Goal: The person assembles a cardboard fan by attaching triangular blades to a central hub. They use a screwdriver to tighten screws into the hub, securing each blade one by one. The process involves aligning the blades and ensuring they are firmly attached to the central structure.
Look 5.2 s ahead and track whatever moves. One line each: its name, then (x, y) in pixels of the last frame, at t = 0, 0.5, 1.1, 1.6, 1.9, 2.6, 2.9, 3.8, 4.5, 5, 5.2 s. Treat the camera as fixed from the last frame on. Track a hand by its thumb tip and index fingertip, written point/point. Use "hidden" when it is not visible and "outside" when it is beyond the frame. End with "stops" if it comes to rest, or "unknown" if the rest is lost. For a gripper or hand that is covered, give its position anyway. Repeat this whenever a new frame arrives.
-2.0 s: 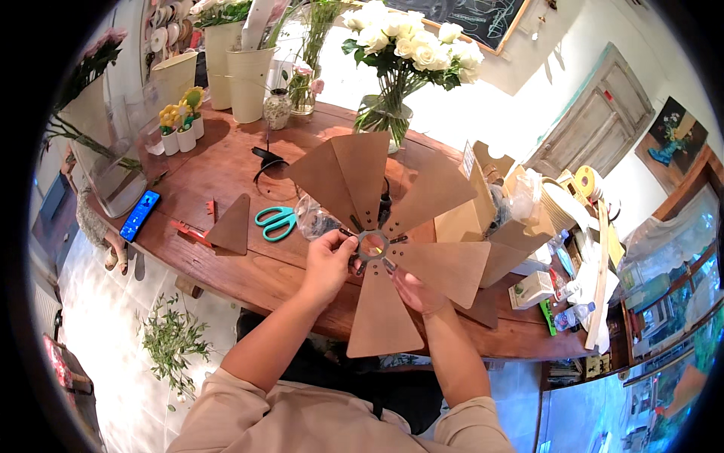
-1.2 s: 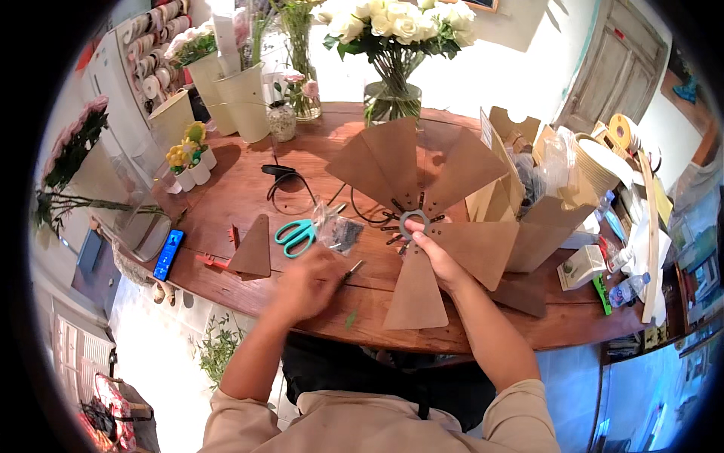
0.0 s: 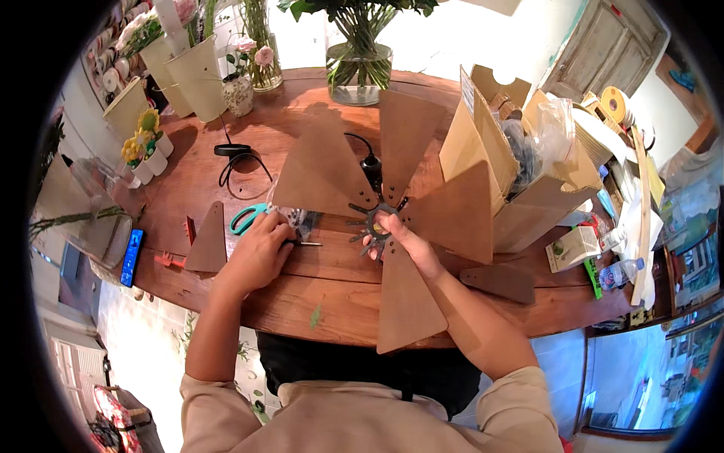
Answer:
brown-bladed fan assembly with black hub: (382, 222) (388, 239) (384, 249) (380, 252) (381, 253) (387, 249) (384, 252) (382, 256) (380, 257) (392, 252) (372, 269)
small black-handled screwdriver: (301, 242) (344, 263) (350, 271) (350, 271) (354, 271) (363, 269) (361, 273) hidden hidden hidden (255, 264)
clear plastic bag of screws: (295, 221) hidden hidden (310, 223) stops
left hand: (287, 246)/(288, 238) (363, 268)/(363, 261) (371, 269)/(365, 274) (370, 277)/(359, 291) (372, 289)/(360, 280) (379, 276)/(378, 272) (379, 279)/(373, 280) (378, 281)/(374, 275) (370, 284)/(370, 268) (259, 237)/(256, 232) (274, 244)/(272, 245)
right hand: (392, 215)/(373, 227) (411, 236)/(381, 230) (406, 240)/(382, 241) (393, 246)/(380, 248) (390, 244)/(381, 245) (401, 231)/(378, 242) (392, 232)/(379, 247) (393, 233)/(359, 237) (395, 240)/(376, 243) (415, 220)/(378, 205) (400, 241)/(371, 224)

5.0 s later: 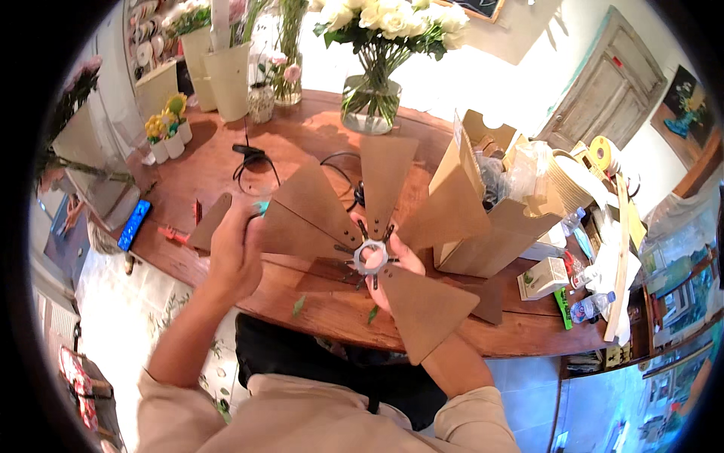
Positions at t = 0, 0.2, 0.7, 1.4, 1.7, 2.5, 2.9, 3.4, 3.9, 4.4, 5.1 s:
brown-bladed fan assembly with black hub: (372, 257) (353, 273) (341, 273) (347, 273) (338, 272) (336, 266) (357, 259) (356, 238) (365, 228) (349, 232) (333, 227)
small black-handled screwdriver: hidden (250, 251) (274, 214) (264, 223) (256, 287) (236, 279) (295, 235) (301, 230) (272, 272) (284, 274) (297, 266)
brown triangular fan blade: (486, 301) (486, 301) (486, 301) (455, 300) (529, 327) (277, 278) (316, 241) (284, 229) (308, 271) (321, 266) (329, 261)
left hand: (263, 222)/(261, 218) (270, 237)/(268, 239) (300, 212)/(297, 208) (292, 220)/(274, 230) (285, 282)/(266, 290) (258, 278)/(243, 288) (321, 240)/(302, 255) (325, 231)/(308, 245) (294, 276)/(274, 286) (294, 273)/(284, 273) (307, 287)/(303, 266)
right hand: (395, 234)/(365, 218) (380, 252)/(357, 234) (459, 309)/(473, 285) (500, 304)/(500, 297) (562, 347)/(560, 343) (392, 287)/(392, 275) (368, 274)/(385, 251) (363, 247)/(354, 238) (360, 249)/(356, 231) (346, 254)/(345, 241) (327, 247)/(331, 237)

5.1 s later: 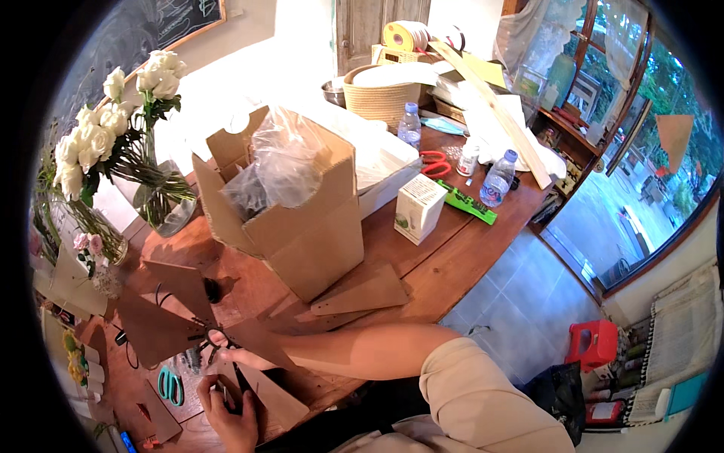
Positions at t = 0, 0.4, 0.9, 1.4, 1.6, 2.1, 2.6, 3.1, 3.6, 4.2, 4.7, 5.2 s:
brown-bladed fan assembly with black hub: (216, 337) (220, 336) (219, 344) (230, 332) (230, 332) (229, 334) (231, 331) stops
small black-handled screwdriver: (224, 392) (229, 397) (233, 403) (239, 406) (240, 405) (246, 402) (170, 358) (187, 357) (180, 367) (185, 362) (194, 357) (171, 380)
brown triangular fan blade: (227, 378) (233, 382) (230, 382) (235, 377) (236, 377) (240, 378) (249, 396) (247, 397) stops
left hand: (246, 398)/(225, 389) (242, 398)/(224, 386) (247, 398)/(232, 392) (252, 396)/(237, 411) (253, 395)/(237, 407) (255, 393)/(239, 404) (179, 358)/(175, 351) (193, 361)/(190, 351) (187, 365)/(182, 358) (192, 362)/(188, 353) (197, 357)/(192, 350) (180, 379)/(175, 373)
right hand: (227, 356)/(222, 346) (229, 364)/(226, 348) (238, 361)/(222, 341) (245, 349)/(233, 333) (244, 348)/(235, 334) (249, 349)/(236, 330) (252, 344)/(241, 327) (248, 342)/(241, 322) (252, 350)/(240, 332) stops

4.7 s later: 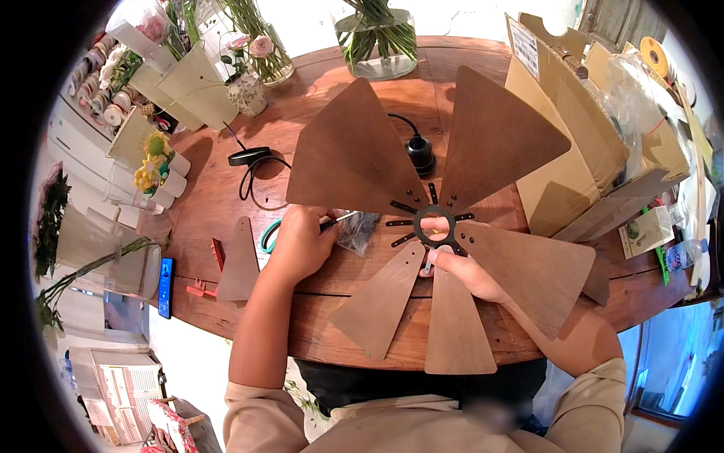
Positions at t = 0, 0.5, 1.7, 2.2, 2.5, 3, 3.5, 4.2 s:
small black-handled screwdriver: (333, 222) (288, 238) (348, 271) (372, 271) (379, 256) (381, 252) (382, 249) (377, 257)
brown triangular fan blade: (380, 301) (379, 302) (380, 304) (385, 309) (382, 309) (382, 311) (387, 310) (383, 316)
left hand: (337, 225)/(334, 213) (302, 242)/(300, 233) (358, 273)/(363, 263) (386, 268)/(391, 258) (396, 263)/(399, 258) (402, 259)/(399, 255) (403, 252)/(387, 253) (401, 269)/(385, 263)

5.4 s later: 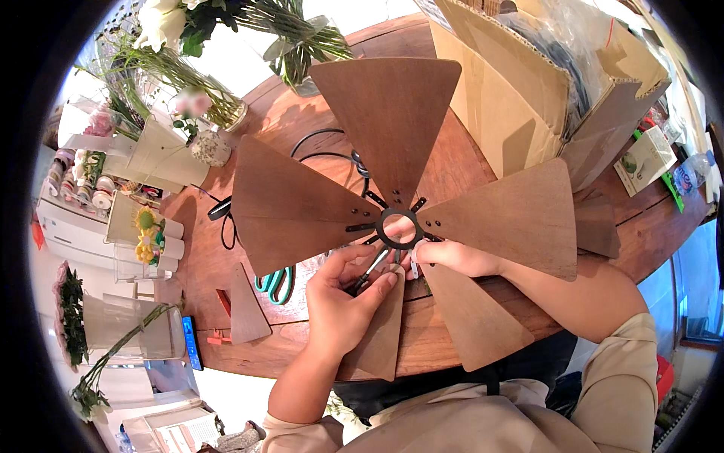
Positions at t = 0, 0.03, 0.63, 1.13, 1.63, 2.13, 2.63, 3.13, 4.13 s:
small black-handled screwdriver: (365, 275) (365, 275) (348, 273) (357, 275) (362, 291) (367, 307) (362, 304) (357, 301) (353, 308)
brown triangular fan blade: (378, 331) (378, 330) (371, 327) (382, 327) (396, 330) (380, 325) (382, 336) (384, 348) (381, 358)
left hand: (393, 279)/(375, 253) (394, 279)/(374, 251) (379, 281)/(367, 279) (380, 277)/(375, 265) (398, 305)/(395, 276) (381, 300)/(373, 271) (369, 289)/(362, 269) (383, 291)/(381, 275) (383, 295)/(380, 287)
right hand: (413, 252)/(388, 232) (412, 252)/(388, 232) (405, 250)/(384, 235) (393, 253)/(398, 254) (401, 245)/(399, 238) (404, 246)/(418, 256) (393, 262)/(406, 255) stops

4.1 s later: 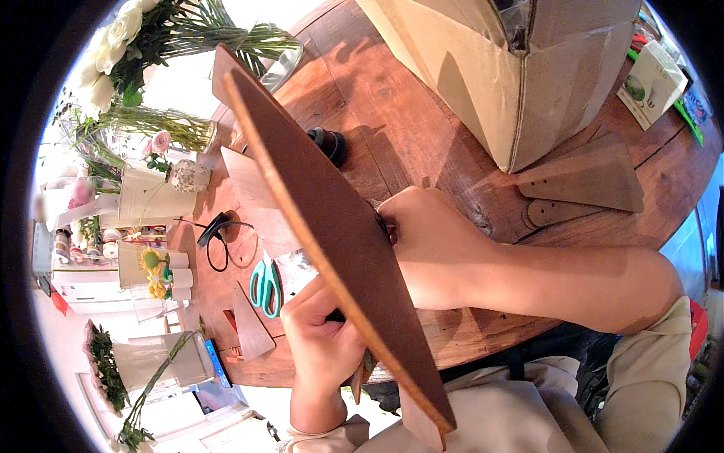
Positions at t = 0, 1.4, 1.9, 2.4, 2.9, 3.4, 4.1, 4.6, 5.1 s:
brown-bladed fan assembly with black hub: (360, 230) (376, 220) (374, 222) (369, 219) (371, 218) (361, 225) (355, 222) stops
small black-handled screwdriver: (336, 315) (320, 293) (322, 287) (322, 263) (326, 261) (294, 275) (304, 280) (306, 281) (295, 268)
brown triangular fan blade: (362, 371) (362, 317) (362, 318) (356, 314) (352, 313) (342, 319) (343, 316) (345, 321) (358, 320)
left hand: (367, 296)/(362, 288) (346, 278)/(337, 279) (344, 273)/(340, 275) (331, 249)/(324, 252) (319, 250)/(318, 251) (296, 280)/(296, 274) (339, 308)/(302, 271) (343, 309)/(305, 269) (300, 288)/(294, 271)
right hand: (359, 258)/(375, 251) (383, 242)/(397, 243) (380, 244)/(391, 241) (380, 244)/(391, 246) (389, 243)/(389, 238) (373, 250)/(379, 252) (365, 241)/(364, 248) (361, 243)/(362, 242) (369, 246)/(366, 244)

